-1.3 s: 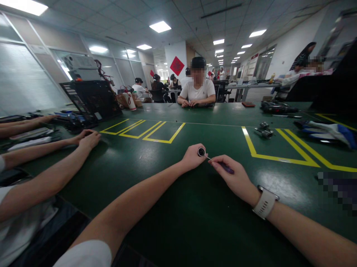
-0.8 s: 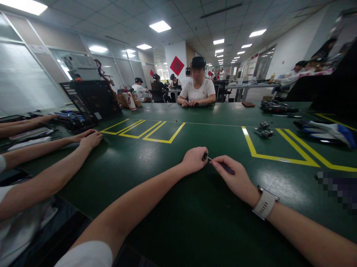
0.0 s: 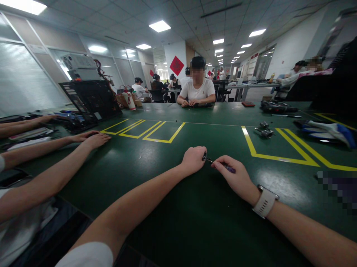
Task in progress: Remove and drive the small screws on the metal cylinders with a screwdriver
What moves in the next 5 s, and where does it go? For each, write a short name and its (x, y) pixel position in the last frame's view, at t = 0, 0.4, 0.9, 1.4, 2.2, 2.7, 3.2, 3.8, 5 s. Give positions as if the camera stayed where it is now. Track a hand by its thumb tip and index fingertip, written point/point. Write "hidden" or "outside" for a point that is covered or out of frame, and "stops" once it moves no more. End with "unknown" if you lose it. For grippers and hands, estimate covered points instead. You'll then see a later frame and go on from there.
purple-handled screwdriver: (223, 165) (228, 164) (226, 158) (222, 156) (199, 148) (228, 137) (266, 135) (267, 124) (229, 160)
metal cylinder with shaft: (204, 157) (204, 156) (199, 149) (207, 159) (196, 154) (223, 143) (257, 143) (264, 147) (264, 147)
metal cylinder with shaft: (263, 133) (263, 133) (263, 133) (263, 133) (263, 133) (263, 133) (263, 133) (255, 130) (206, 160)
left hand: (204, 156)/(205, 156) (204, 156)/(205, 156) (203, 154)/(201, 149) (216, 171)/(211, 159) (198, 156)/(199, 154) (202, 161)/(203, 158) (204, 163)/(204, 161) (204, 163)/(204, 162) (209, 167)/(211, 158)
right hand: (215, 163)/(213, 167) (220, 161)/(218, 166) (219, 157)/(217, 157) (212, 160)/(213, 155) (197, 164)/(193, 156) (224, 151)/(224, 146) (255, 149)/(257, 143) (254, 131)/(255, 127) (222, 160)/(218, 159)

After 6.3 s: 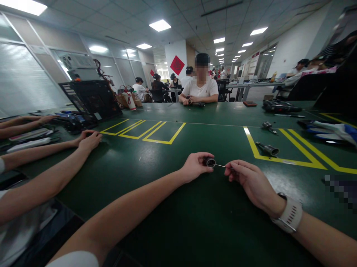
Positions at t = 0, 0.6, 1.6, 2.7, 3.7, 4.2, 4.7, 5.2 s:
purple-handled screwdriver: (225, 168) (223, 168) (224, 173) (226, 171) (227, 172) (228, 176) (230, 177) (231, 175)
left hand: (214, 173)/(215, 158) (213, 173)/(210, 161) (207, 168)/(208, 167) (207, 166)/(208, 166) (208, 165)/(208, 165) (207, 166)/(208, 167) (209, 167)/(208, 165) (211, 169)/(209, 168)
right hand: (230, 163)/(226, 168) (228, 165)/(223, 171) (224, 173)/(219, 177) (221, 172)/(216, 172) (223, 171)/(218, 174) (222, 174)/(219, 181) (221, 178)/(218, 177) (223, 175)/(218, 175)

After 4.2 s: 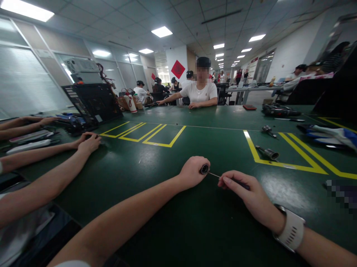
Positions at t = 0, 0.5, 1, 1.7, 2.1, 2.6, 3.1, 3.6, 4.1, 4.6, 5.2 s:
purple-handled screwdriver: (229, 180) (230, 182) (232, 180) (229, 173) (228, 177) (228, 176) (230, 180) (232, 183) (228, 188) (217, 189) (230, 190)
left hand: (208, 170)/(208, 171) (209, 171)/(208, 169) (211, 173)/(209, 172) (210, 172)/(208, 170) (211, 170)/(207, 169) (211, 168)/(206, 166) (209, 172)/(209, 171) (212, 172)/(208, 170) (211, 174)/(210, 173) (210, 173)/(209, 172) (215, 180)/(211, 171)
right hand: (222, 178)/(219, 185) (221, 182)/(219, 181) (223, 180)/(219, 179) (223, 170)/(219, 170) (221, 176)/(215, 171) (221, 176)/(215, 171) (222, 180)/(216, 177) (224, 182)/(218, 182) (220, 187)/(216, 191) (219, 197)/(210, 195) (221, 188)/(219, 194)

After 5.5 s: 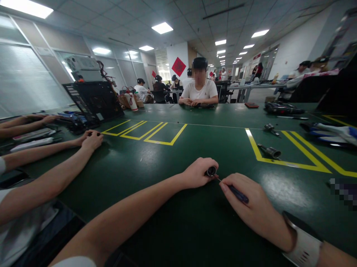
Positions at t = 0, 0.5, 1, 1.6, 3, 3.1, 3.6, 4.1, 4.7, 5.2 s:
purple-handled screwdriver: (232, 189) (232, 188) (236, 184) (240, 183) (226, 183) (217, 186) (222, 150) (227, 149) (237, 142) (226, 151)
metal cylinder with shaft: (211, 171) (211, 178) (211, 175) (210, 174) (205, 162) (203, 159) (203, 149) (203, 141) (208, 147) (210, 151)
left hand: (218, 178)/(216, 173) (215, 182)/(216, 180) (220, 181)/(216, 176) (221, 181)/(215, 175) (207, 165)/(209, 163) (204, 161)/(206, 160) (210, 155)/(210, 155) (217, 159)/(217, 154) (206, 153)/(212, 148) (210, 155)/(213, 152)
right hand: (223, 185)/(221, 193) (221, 184)/(222, 194) (227, 180)/(224, 188) (230, 179)/(229, 189) (217, 187)/(214, 186) (208, 201)/(209, 190) (215, 157)/(215, 153) (227, 152)/(220, 152) (233, 139)/(227, 141) (219, 150)/(215, 151)

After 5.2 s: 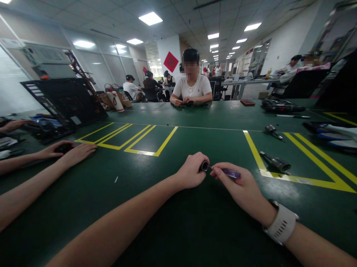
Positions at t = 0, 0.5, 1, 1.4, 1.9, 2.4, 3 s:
purple-handled screwdriver: (225, 172) (229, 172) (238, 165) (235, 165) (255, 151) (270, 147) (291, 142)
metal cylinder with shaft: (204, 166) (206, 169) (206, 171) (214, 174) (195, 161) (221, 158) (254, 155)
left hand: (204, 172)/(208, 168) (204, 174)/(209, 170) (211, 177)/(212, 169) (225, 183)/(222, 170) (224, 173)/(221, 172) (254, 174)/(250, 172) (296, 175)/(291, 173)
right hand: (216, 171)/(210, 171) (220, 169)/(215, 175) (228, 163)/(227, 172) (227, 162)/(227, 173) (247, 152)/(241, 149) (270, 161)/(266, 162) (295, 158)/(288, 159)

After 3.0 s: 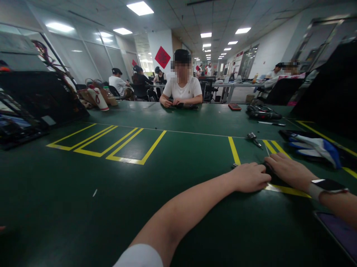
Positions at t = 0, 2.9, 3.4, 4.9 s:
purple-handled screwdriver: (268, 152) (192, 199) (221, 202) (222, 221)
metal cylinder with shaft: (235, 166) (249, 177) stops
metal cylinder with shaft: (252, 138) (188, 220) (188, 181) (195, 189)
left hand: (269, 185)/(266, 182) outside/(204, 261) (198, 191)/(193, 179) (203, 195)/(198, 187)
right hand: (270, 167)/(265, 167) (205, 223)/(190, 222) (215, 206)/(207, 199) (215, 220)/(202, 212)

